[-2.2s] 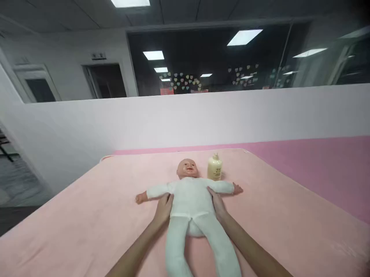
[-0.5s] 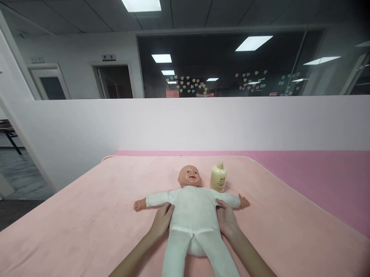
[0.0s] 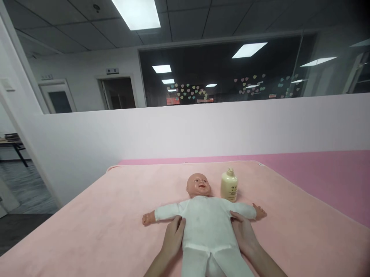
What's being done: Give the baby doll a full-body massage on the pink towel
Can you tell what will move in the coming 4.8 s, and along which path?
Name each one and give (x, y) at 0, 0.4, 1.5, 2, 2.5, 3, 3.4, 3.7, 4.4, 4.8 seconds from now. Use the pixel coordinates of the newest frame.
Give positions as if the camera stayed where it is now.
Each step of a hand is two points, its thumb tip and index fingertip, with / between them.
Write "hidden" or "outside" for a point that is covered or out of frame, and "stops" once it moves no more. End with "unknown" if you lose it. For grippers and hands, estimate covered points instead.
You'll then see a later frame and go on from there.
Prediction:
left hand: (185, 217)/(185, 226) (186, 216)/(187, 225) (187, 217)/(187, 226) (187, 218)/(186, 226) (186, 218)/(186, 227) (186, 217)/(185, 227) (186, 218)/(186, 226) (187, 217)/(186, 226) (187, 218)/(186, 227) (191, 222)/(189, 224)

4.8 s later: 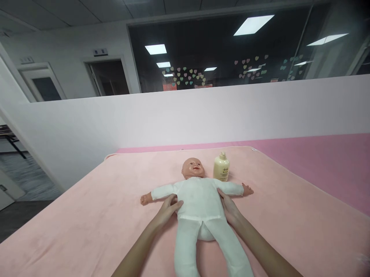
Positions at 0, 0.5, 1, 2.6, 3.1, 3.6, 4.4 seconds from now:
left hand: (183, 200)/(182, 202) (182, 199)/(180, 200) (164, 190)/(166, 190) (163, 215)/(162, 204) unknown
right hand: (215, 189)/(210, 188) (212, 188)/(208, 188) (211, 190)/(207, 190) (242, 184)/(242, 183) (236, 184)/(237, 183) (215, 196)/(210, 180) (228, 186)/(238, 178)

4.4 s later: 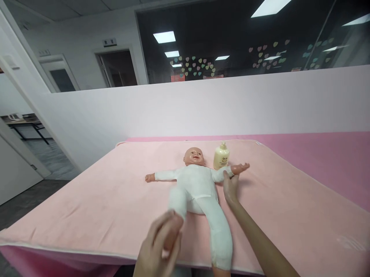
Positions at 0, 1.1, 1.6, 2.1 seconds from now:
left hand: (176, 235)/(179, 217) (163, 212)/(160, 199) (176, 184)/(176, 177) (171, 222)/(177, 210)
right hand: (224, 172)/(235, 166) (226, 172)/(230, 165) (211, 178)/(208, 168) (217, 175)/(217, 167)

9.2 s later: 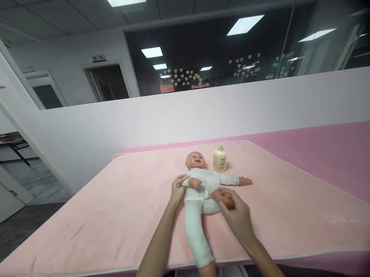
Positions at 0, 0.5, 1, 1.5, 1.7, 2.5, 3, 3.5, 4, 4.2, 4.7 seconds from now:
left hand: (186, 186)/(188, 177) (167, 174)/(167, 174) (158, 177)/(155, 176) (153, 179)/(154, 177) (155, 178)/(155, 179) (152, 183)/(154, 176) (154, 181)/(157, 178) (155, 178)/(157, 175) (161, 178)/(158, 176) (159, 178)/(158, 178) (152, 177)/(157, 180)

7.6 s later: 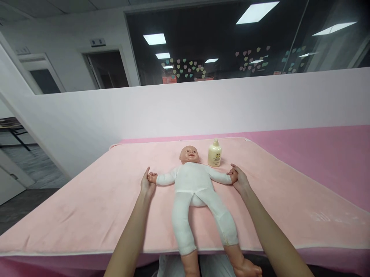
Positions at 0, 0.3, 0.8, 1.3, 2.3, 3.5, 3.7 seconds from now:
right hand: (232, 167)/(232, 165) (240, 166)/(235, 166) (232, 168)/(232, 166) (236, 169)/(235, 166) (239, 172)/(240, 168) (234, 169)/(236, 167) (239, 168)/(237, 168)

